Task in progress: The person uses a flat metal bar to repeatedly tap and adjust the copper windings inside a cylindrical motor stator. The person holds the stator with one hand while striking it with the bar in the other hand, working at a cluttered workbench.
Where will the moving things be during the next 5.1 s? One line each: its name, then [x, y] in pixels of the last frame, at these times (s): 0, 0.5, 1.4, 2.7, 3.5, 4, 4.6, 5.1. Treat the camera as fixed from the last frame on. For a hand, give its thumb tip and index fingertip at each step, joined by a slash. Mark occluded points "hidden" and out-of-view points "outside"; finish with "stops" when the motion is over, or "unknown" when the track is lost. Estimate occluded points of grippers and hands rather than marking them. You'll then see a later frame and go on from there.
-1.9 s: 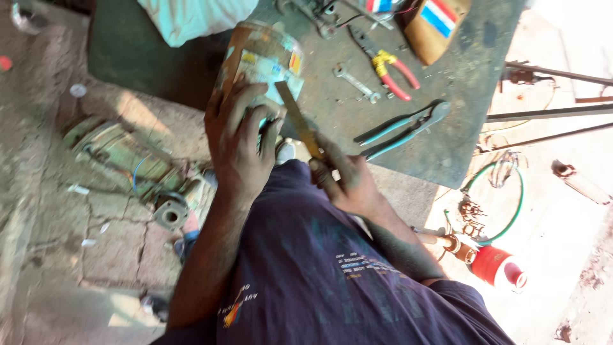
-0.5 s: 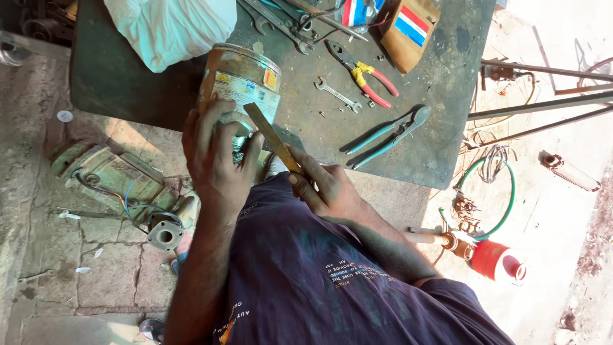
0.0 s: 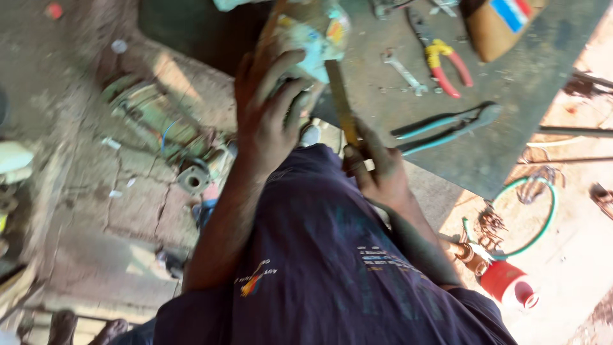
cylindrical motor stator: [302, 40] [303, 53] [305, 60] [303, 75] [309, 67] [302, 63] [300, 62] [294, 60]
flat metal bar (file): [342, 103] [340, 106] [332, 118] [325, 99] [319, 117] [324, 126] [317, 126] [309, 118]
left hand: [305, 97]/[303, 82] [311, 96]/[295, 90] [311, 125]/[300, 67] [288, 90]/[301, 74] [285, 87]/[304, 73] [277, 84]/[292, 68] [280, 85]/[292, 68] [273, 81]/[283, 64]
right hand: [348, 149]/[353, 117] [347, 149]/[351, 116] [341, 166]/[349, 122] [310, 140]/[332, 105] [309, 145]/[333, 106] [315, 170]/[338, 134] [309, 171]/[329, 133] [305, 162]/[323, 119]

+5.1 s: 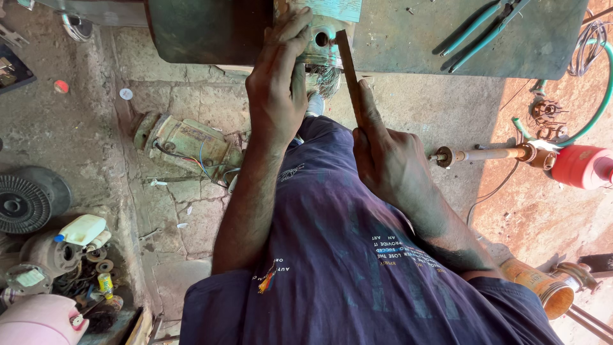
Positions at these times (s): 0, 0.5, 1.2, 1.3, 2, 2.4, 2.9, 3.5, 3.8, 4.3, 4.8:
cylindrical motor stator: [319, 24] [325, 26] [322, 24] [322, 24] [326, 22] [316, 9] [320, 1] outside [322, 2] [323, 2] [328, 4]
flat metal bar (file): [351, 81] [354, 45] [375, 90] [364, 72] [380, 23] [340, 17] [336, 22] outside outside [337, 2] [344, 12]
left hand: [303, 55]/[309, 32] [311, 56]/[316, 32] [310, 65]/[311, 36] [311, 64]/[312, 40] [317, 66]/[306, 36] [316, 65]/[278, 36] [314, 63]/[280, 35] [317, 59]/[284, 31] [316, 53]/[278, 26] [303, 49]/[274, 26] [303, 52]/[279, 26]
right hand: [359, 130]/[367, 77] [354, 103]/[366, 48] [380, 149]/[394, 100] [372, 131]/[386, 78] [425, 6]/[420, 11] outside outside outside outside [392, 35]/[378, 2] [392, 44]/[378, 6]

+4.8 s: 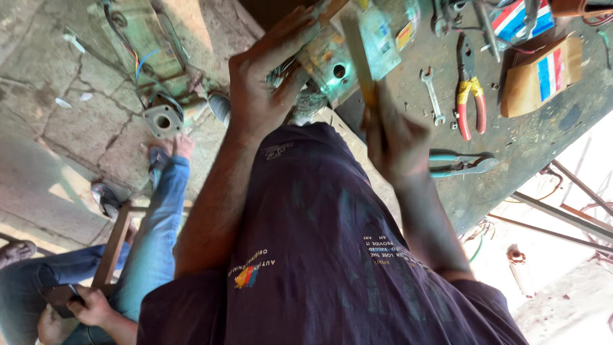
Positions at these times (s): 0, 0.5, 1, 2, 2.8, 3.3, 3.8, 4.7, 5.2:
cylindrical motor stator: [355, 46] [369, 35] [361, 33] [331, 22] [328, 22] [328, 24] [334, 24] [333, 24] [342, 30]
flat metal bar (file): [359, 62] [421, 95] [403, 78] [355, 49] [353, 50] [363, 47] [369, 53] [345, 54] [349, 64]
left hand: [310, 62]/[313, 26] [323, 47]/[320, 13] [313, 36]/[319, 2] [295, 4]/outside [299, 3]/outside [300, 9]/outside [301, 5]/outside outside [310, 15]/outside
right hand: [372, 112]/[384, 79] [427, 135]/[432, 111] [403, 121]/[424, 83] [343, 95]/[371, 57] [343, 85]/[367, 43] [350, 77]/[384, 36] [348, 82]/[374, 43] [336, 92]/[366, 49] [340, 88]/[365, 45]

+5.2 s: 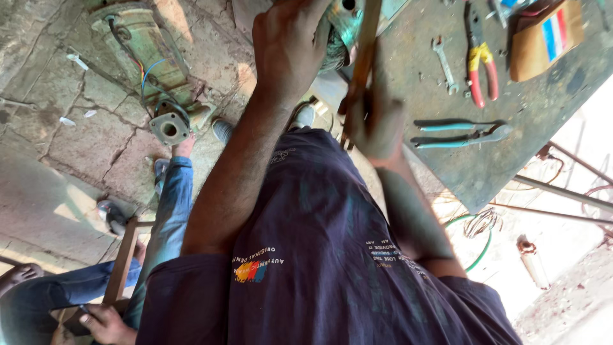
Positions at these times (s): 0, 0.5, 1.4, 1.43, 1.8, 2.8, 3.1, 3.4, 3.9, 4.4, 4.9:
flat metal bar (file): [364, 53] [364, 44] [378, 38] [372, 44] [374, 50] [404, 61] [401, 64] [403, 58] [371, 66] [348, 38] [389, 77]
left hand: [322, 7]/outside [328, 3]/outside [331, 4]/outside [331, 4]/outside [329, 3]/outside [333, 3]/outside [332, 10]/outside [330, 27]/outside [350, 74]/outside [354, 69]/outside [353, 70]/outside
right hand: [355, 78]/[379, 33] [355, 83]/[383, 38] [354, 80]/[363, 55] [353, 83]/[366, 51] [381, 87]/[394, 42] [393, 92]/[421, 52] [390, 95]/[417, 52] [388, 97]/[418, 61] [386, 110]/[391, 71] [369, 92]/[361, 49] [394, 115]/[396, 81]

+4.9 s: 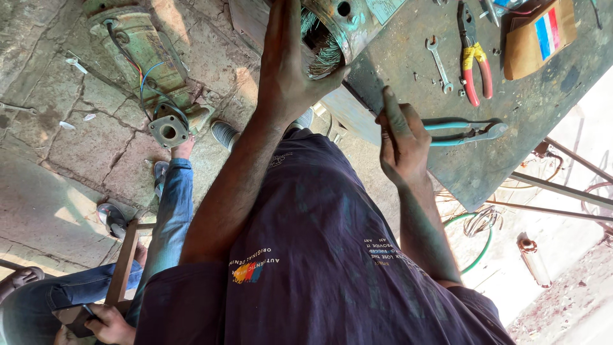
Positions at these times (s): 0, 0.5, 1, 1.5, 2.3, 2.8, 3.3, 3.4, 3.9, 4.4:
cylindrical motor stator: [351, 21] [354, 19] [357, 13] [364, 18] [366, 27] [367, 28] [364, 19] [364, 19] [363, 28] [372, 25]
flat metal bar (file): [380, 79] [349, 46] [349, 59] [387, 71] [366, 77] [345, 47] [380, 89] [375, 89] [359, 62] [362, 56]
left hand: [346, 73]/outside [350, 71]/outside [349, 76]/outside [355, 81]/[305, 4] [353, 82]/[305, 13] [355, 78]/[306, 12] [357, 79]/[303, 12] [357, 80]/[305, 11] [362, 91]/[286, 12] [367, 96]/[305, 15]
right hand: [387, 116]/[387, 83] [368, 85]/[360, 55] [365, 93]/[359, 59] [409, 127]/[397, 88] [394, 120]/[377, 83] [388, 109]/[367, 69] [392, 129]/[396, 102] [385, 130]/[389, 102] [382, 109]/[380, 71] [385, 107]/[385, 68]

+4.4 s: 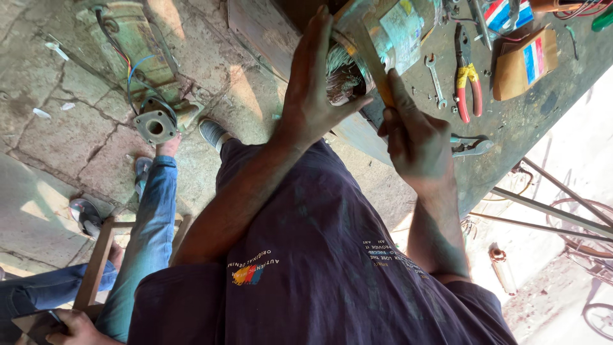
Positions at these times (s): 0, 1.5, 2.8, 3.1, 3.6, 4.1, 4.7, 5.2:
cylindrical motor stator: [386, 36] [413, 34] [408, 39] [410, 39] [409, 44] stops
flat metal bar (file): [374, 65] [387, 87] [395, 110] [391, 94] [404, 85] [400, 111] [397, 77] [406, 90]
left hand: [374, 104]/[324, 21] [379, 85]/[372, 16] [379, 110]/[370, 31] [381, 103]/[358, 24] [377, 105]/[358, 27] [378, 104]/[356, 26] stops
right hand: [393, 116]/[397, 78] [390, 133]/[398, 104] [396, 150]/[406, 122] [398, 140]/[402, 108] [419, 142]/[420, 106] [403, 154]/[411, 118] [408, 130]/[412, 92] [411, 135]/[421, 101]

